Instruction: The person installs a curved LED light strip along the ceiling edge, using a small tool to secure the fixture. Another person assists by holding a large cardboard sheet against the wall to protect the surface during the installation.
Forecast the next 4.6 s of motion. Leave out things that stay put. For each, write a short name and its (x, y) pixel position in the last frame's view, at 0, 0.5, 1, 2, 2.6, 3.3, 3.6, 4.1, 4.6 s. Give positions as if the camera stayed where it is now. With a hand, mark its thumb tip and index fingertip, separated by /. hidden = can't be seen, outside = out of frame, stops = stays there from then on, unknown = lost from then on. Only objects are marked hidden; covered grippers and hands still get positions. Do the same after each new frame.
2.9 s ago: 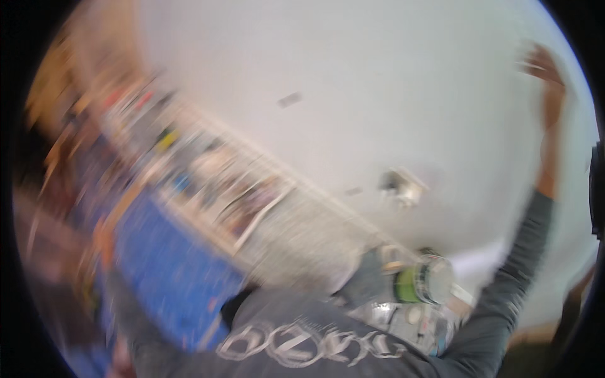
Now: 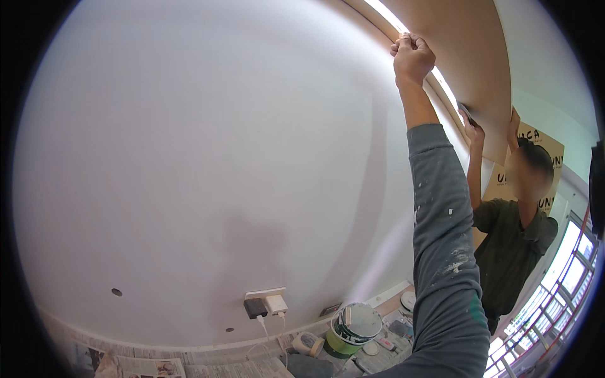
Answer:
small dark blade: hidden hidden (289, 54) (305, 40) (309, 45) stops
right hand: (403, 34)/(401, 37) (403, 33)/(402, 36) (311, 60)/(300, 58) (397, 27)/(397, 31) (407, 32)/(393, 31) (404, 30)/(386, 28) (401, 28)/(385, 27) (401, 28)/(400, 34) (407, 41)/(405, 43)

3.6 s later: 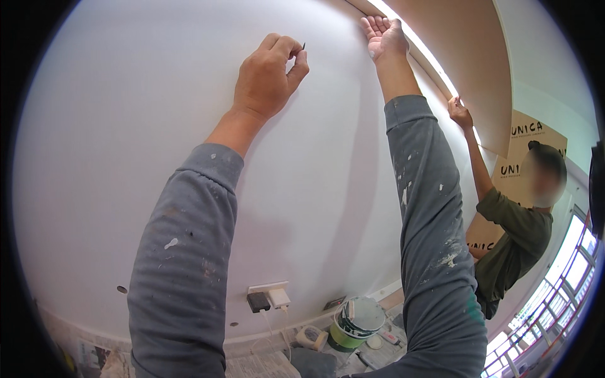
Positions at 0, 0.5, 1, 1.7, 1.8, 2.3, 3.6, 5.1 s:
small dark blade: (304, 46) (304, 48) (305, 45) (307, 38) (311, 36) (308, 34) (302, 41) (293, 45)
strip of clear protective film: hidden hidden hidden hidden hidden (420, 40) (441, 108) hidden
left hand: (303, 55)/(296, 55) (302, 55)/(295, 55) (305, 52)/(297, 51) (307, 47)/(299, 46) (314, 44)/(306, 43) (309, 43)/(301, 43) (304, 50)/(296, 49) (295, 52)/(287, 51)
right hand: (399, 20)/(382, 19) (399, 20)/(398, 26) (405, 33)/(403, 35) (410, 27)/(411, 32) (414, 25)/(415, 30) (420, 42)/(416, 45) (441, 137)/(437, 139) (448, 84)/(442, 85)

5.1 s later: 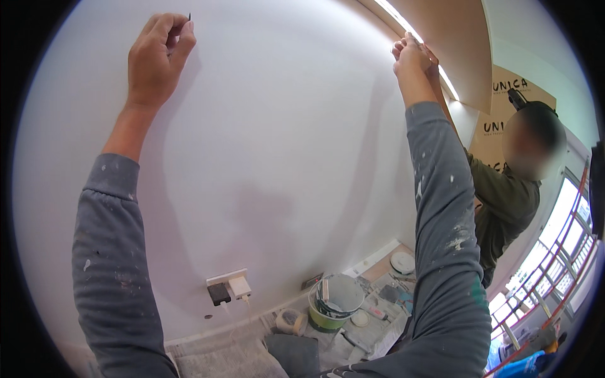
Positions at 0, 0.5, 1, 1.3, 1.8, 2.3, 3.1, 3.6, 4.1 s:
small dark blade: (190, 17) (193, 11) (192, 15) (192, 15) (193, 15) (190, 17) (171, 13) (174, 6) (156, 13)
left hand: (192, 24)/(187, 26) (195, 20)/(188, 22) (194, 23)/(187, 26) (195, 22)/(188, 24) (195, 24)/(188, 24) (190, 23)/(186, 22) (172, 28)/(166, 20) (181, 22)/(171, 9) (159, 35)/(150, 20)
right hand: (412, 34)/(405, 36) (406, 24)/(403, 29) (406, 29)/(403, 31) (409, 31)/(407, 35) (421, 57)/(411, 56) (425, 159)/(423, 161) (423, 49)/(421, 51) (443, 49)/(444, 44) (424, 46)/(422, 48)

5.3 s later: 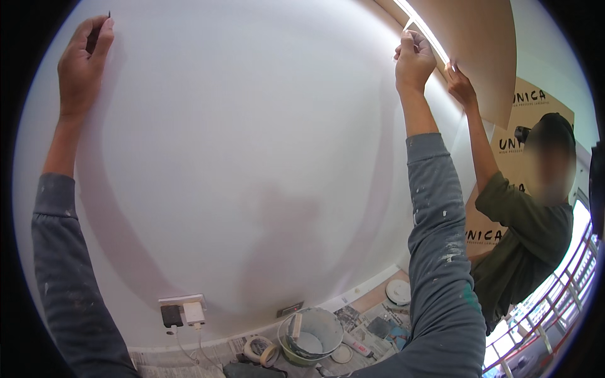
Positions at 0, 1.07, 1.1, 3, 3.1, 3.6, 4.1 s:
small dark blade: (110, 14) hidden hidden hidden (245, 370) hidden hidden
strip of clear protective film: (408, 26) (269, 65) (264, 70) (447, 314) (406, 333) outside outside
right hand: (406, 34)/(403, 36) (265, 118)/(268, 119) (262, 128)/(264, 128) (438, 299)/(428, 292) (403, 331)/(394, 320) outside/(259, 376) outside

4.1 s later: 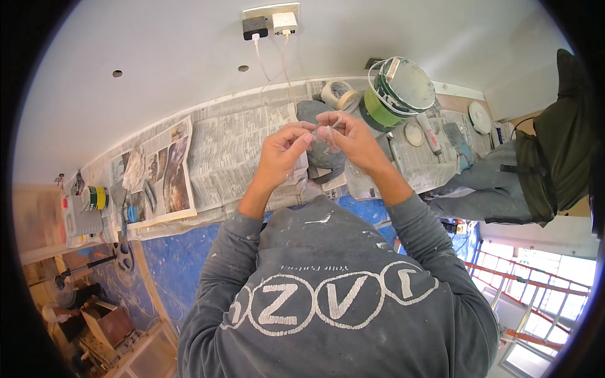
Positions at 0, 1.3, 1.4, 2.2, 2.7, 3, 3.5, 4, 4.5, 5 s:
left hand: (307, 136)/(313, 136) (311, 133)/(313, 126) (311, 135)/(313, 131) (171, 261)/(160, 252) unknown
right hand: (321, 131)/(319, 121) (338, 96)/(319, 99) (334, 97)/(315, 102) (350, 101)/(341, 105) (343, 24)/(339, 24) unknown

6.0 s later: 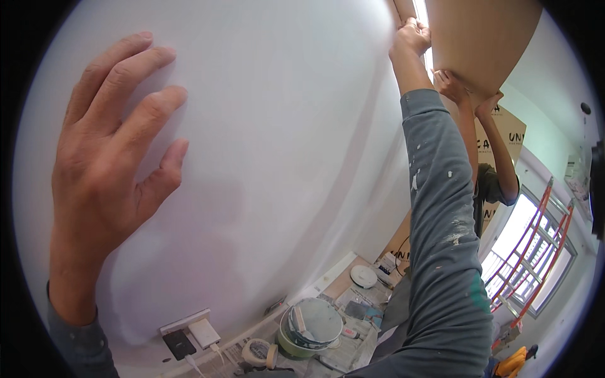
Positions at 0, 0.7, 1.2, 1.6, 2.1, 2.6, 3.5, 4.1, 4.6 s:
left hand: (142, 137)/(159, 102) (148, 136)/(161, 102) (151, 134)/(162, 104) stops

